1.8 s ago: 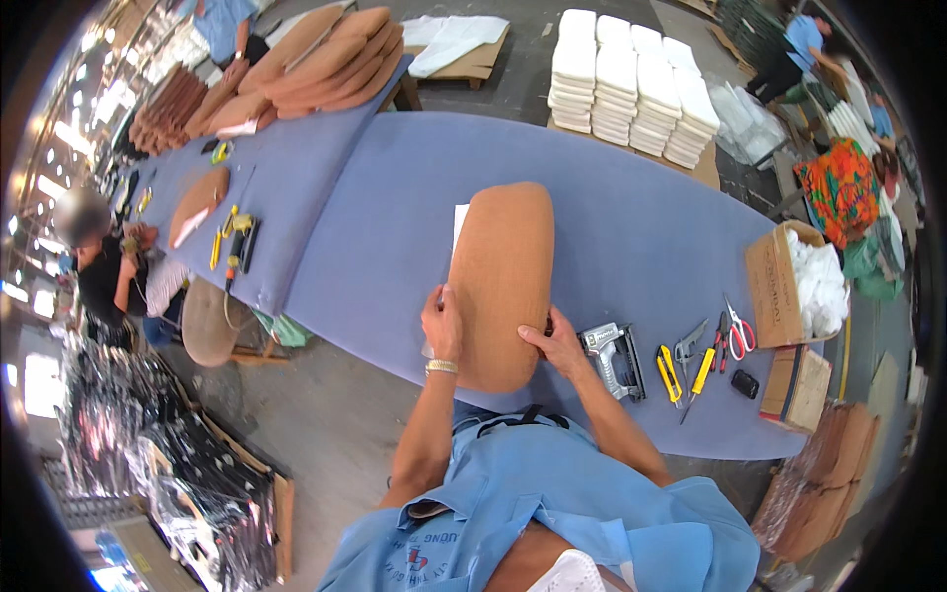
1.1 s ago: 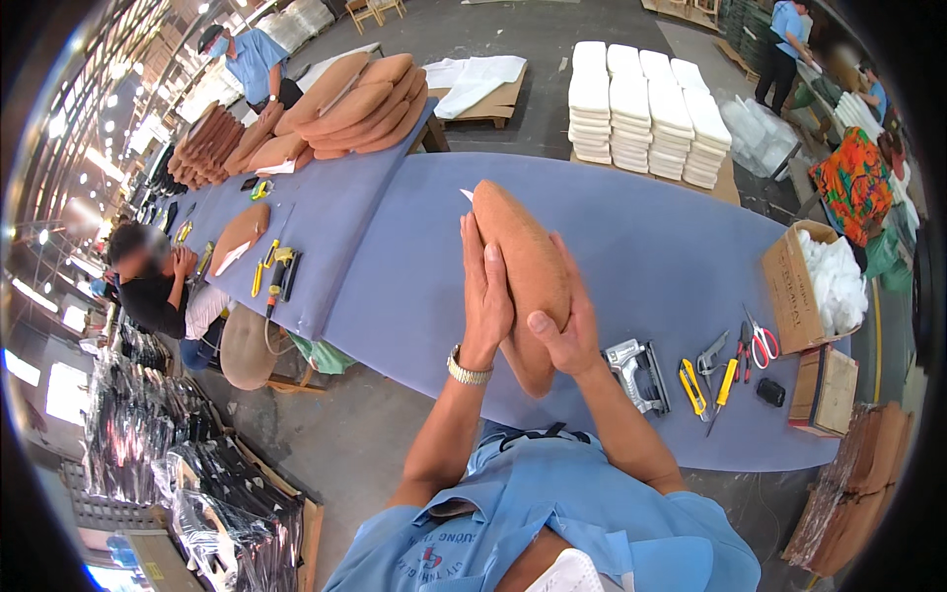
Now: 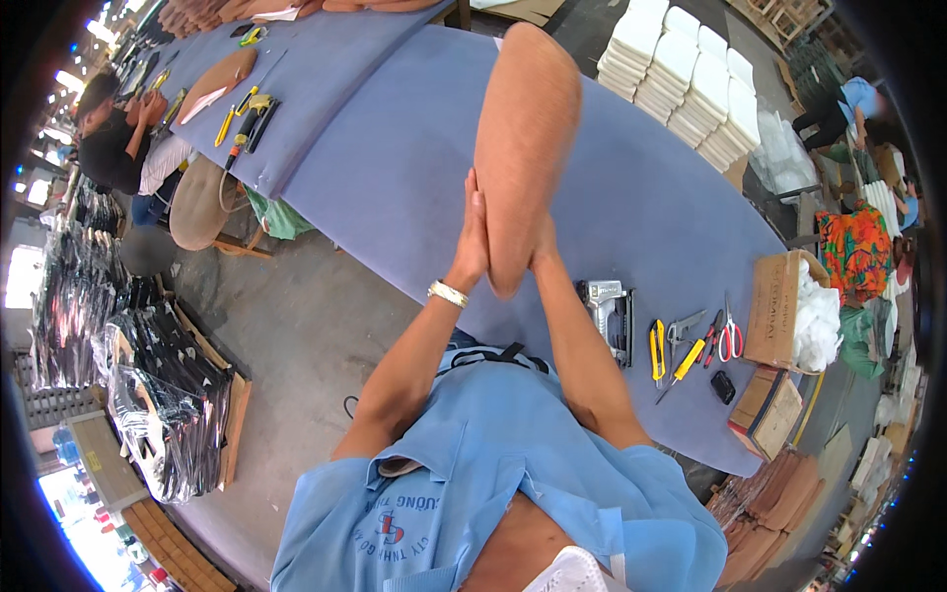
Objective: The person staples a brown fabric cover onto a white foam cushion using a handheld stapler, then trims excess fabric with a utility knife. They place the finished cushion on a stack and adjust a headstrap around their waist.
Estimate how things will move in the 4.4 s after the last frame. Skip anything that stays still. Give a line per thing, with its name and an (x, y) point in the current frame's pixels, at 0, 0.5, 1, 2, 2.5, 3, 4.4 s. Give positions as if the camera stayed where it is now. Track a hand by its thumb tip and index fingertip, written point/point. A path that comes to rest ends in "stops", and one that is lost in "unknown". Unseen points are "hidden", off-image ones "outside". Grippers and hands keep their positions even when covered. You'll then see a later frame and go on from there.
brown fabric-covered cushion: (524, 148) (458, 156) (415, 289) (470, 249) stops
left hand: (472, 193)/(480, 168) (484, 215)/(481, 176) (283, 289)/(302, 270) (362, 277)/(368, 279) (334, 349)/(337, 354) (363, 407)/(365, 418) (392, 440)/(393, 441)
right hand: (521, 185)/(509, 180) (527, 192)/(551, 120) (536, 290)/(547, 271) (503, 433)/(505, 431) (450, 475)/(456, 469) (548, 290)/(551, 279) (575, 299)/(574, 289)

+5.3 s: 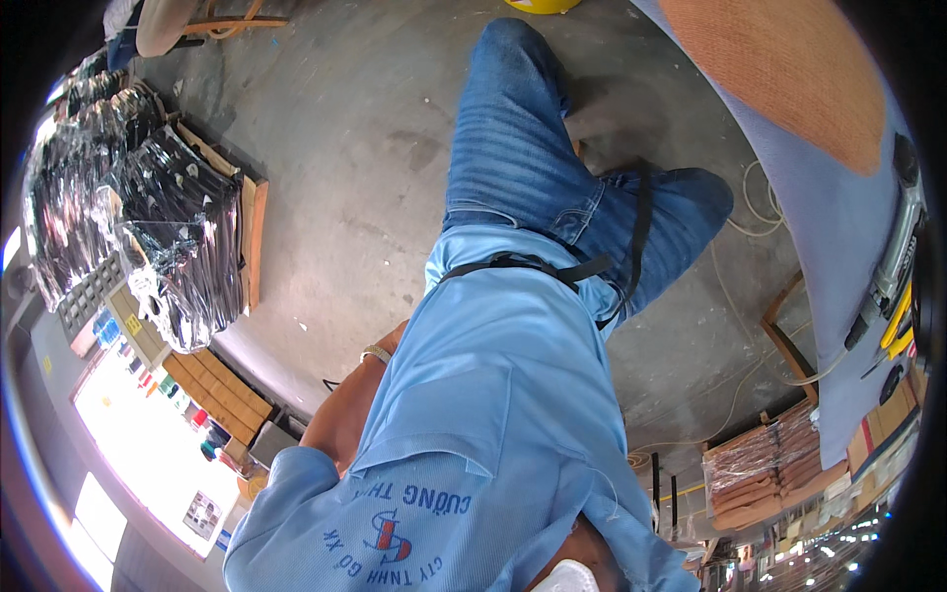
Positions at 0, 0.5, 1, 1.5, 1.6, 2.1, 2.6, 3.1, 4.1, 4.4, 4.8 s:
left hand: (439, 328)/(442, 323) (411, 350)/(421, 342) (491, 275)/(509, 250) (545, 277)/(575, 245) (549, 279)/(563, 254) (564, 301)/(567, 271) (555, 296)/(553, 274) (516, 180)/(533, 155) (585, 348)/(590, 318) (593, 341)/(585, 333) (580, 275)/(576, 289)
right hand: (583, 352)/(579, 347) (587, 360)/(583, 355) (586, 350)/(593, 344) (571, 301)/(586, 256) (579, 295)/(585, 261) (608, 266)/(597, 253) (613, 265)/(597, 255) (671, 293)/(655, 274) (681, 288)/(678, 276) (698, 309)/(699, 300) (689, 356)/(688, 337)

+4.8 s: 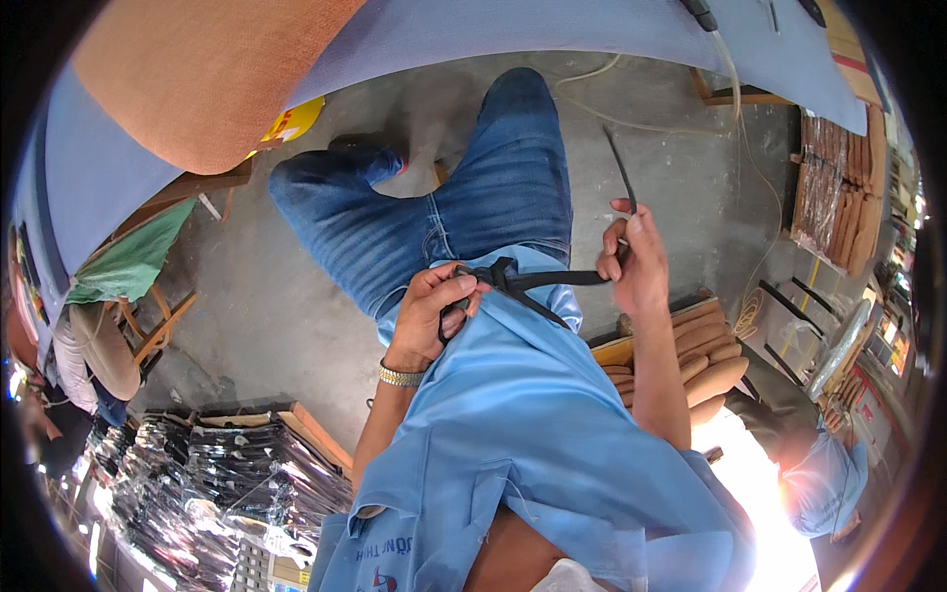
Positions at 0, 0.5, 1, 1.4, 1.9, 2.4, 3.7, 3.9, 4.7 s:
left hand: (469, 277)/(482, 286) (457, 266)/(464, 266) (467, 262)/(478, 265) (459, 257)/(475, 260) (458, 250)/(473, 259) (465, 248)/(481, 261) (444, 244)/(475, 262) (441, 244)/(470, 262) (451, 238)/(474, 260)
right hand: (627, 222)/(613, 208) (488, 306)/(485, 276) (501, 302)/(509, 274) (512, 311)/(527, 287) (504, 294)/(510, 282) (500, 262)/(508, 273) (505, 319)/(501, 276) (498, 314)/(510, 281) (496, 303)/(512, 289)

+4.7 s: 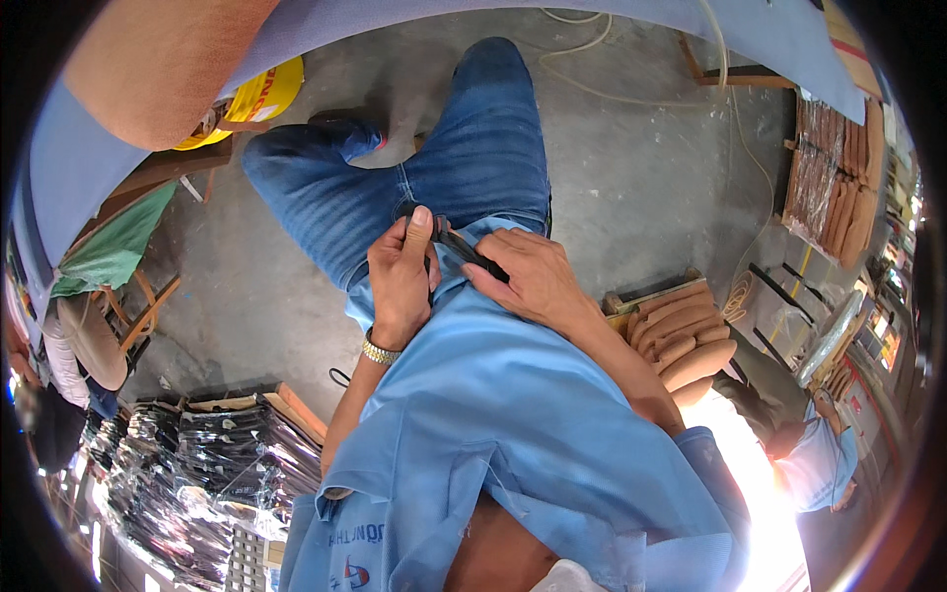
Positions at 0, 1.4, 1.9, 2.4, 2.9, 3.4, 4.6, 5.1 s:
left hand: (420, 207)/(445, 231) (456, 226)/(457, 227) (456, 203)/(462, 217) (457, 203)/(462, 213) (454, 205)/(462, 213) (442, 209)/(456, 195) (405, 203)/(430, 199) (394, 201)/(420, 200)
right hand: (469, 275)/(485, 261) (474, 247)/(483, 243) (500, 238)/(514, 243) (496, 249)/(512, 250) (480, 227)/(495, 234) (488, 247)/(488, 262) (460, 227)/(502, 223) (474, 233)/(493, 248)

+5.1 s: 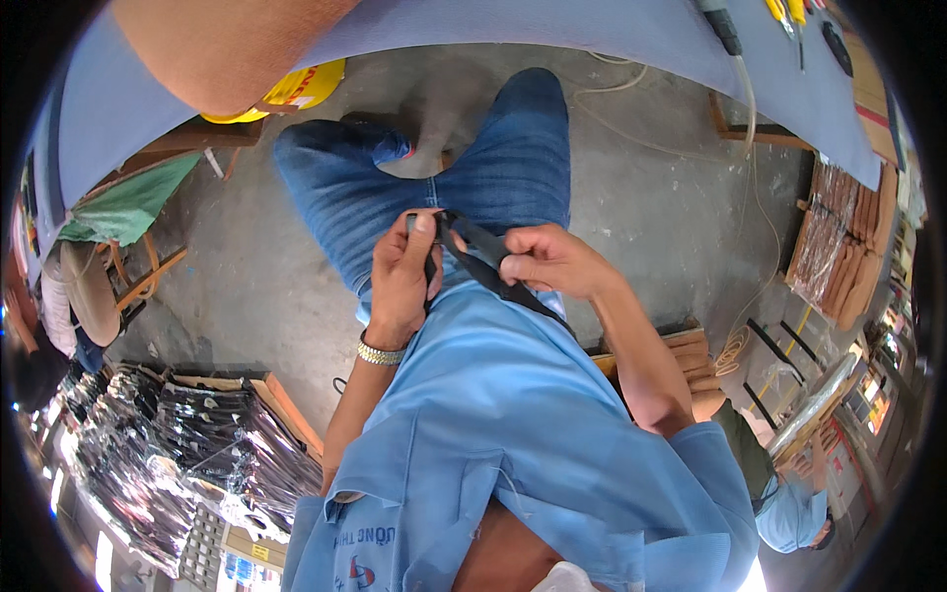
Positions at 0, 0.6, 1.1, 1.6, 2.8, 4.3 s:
left hand: (424, 210)/(447, 213) (423, 217)/(442, 225) (431, 222)/(446, 227) (441, 226)/(451, 236) (436, 214)/(444, 236) (453, 237)/(444, 245)
right hand: (497, 253)/(511, 270) (433, 163)/(450, 200) (468, 237)/(479, 251) (448, 171)/(451, 177) (515, 184)/(526, 152) (491, 189)/(468, 214)

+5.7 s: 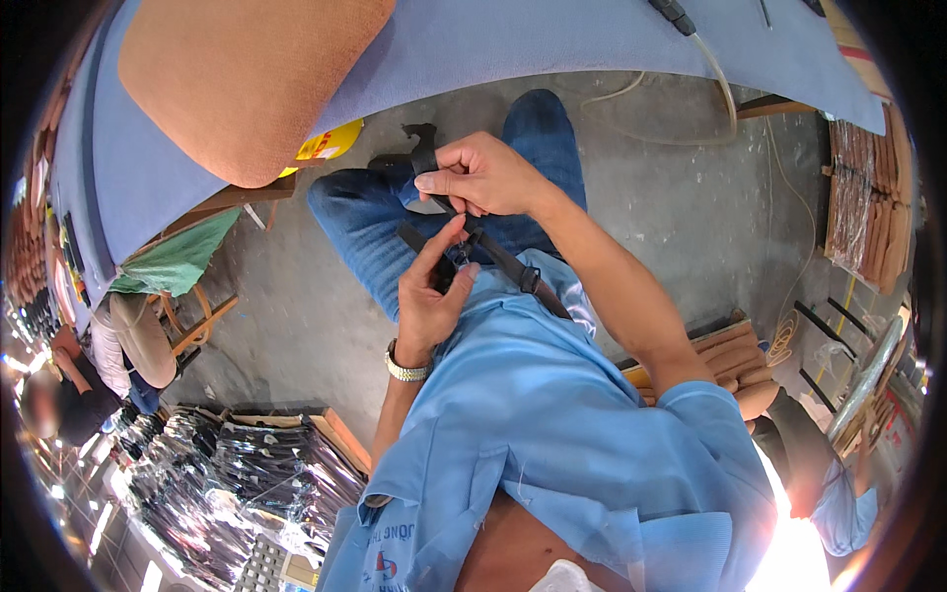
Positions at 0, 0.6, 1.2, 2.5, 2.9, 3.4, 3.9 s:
left hand: (470, 265)/(456, 216) (501, 276)/(503, 247) (500, 260)/(497, 246) (501, 268)/(501, 258) (493, 258)/(492, 254) (497, 276)/(492, 272) (502, 274)/(498, 253)
right hand: (415, 187)/(433, 201) (415, 176)/(425, 192) (513, 294)/(522, 261) (502, 243)/(467, 227) (523, 262)/(513, 252) (539, 289)/(534, 282) (520, 294)/(528, 296)

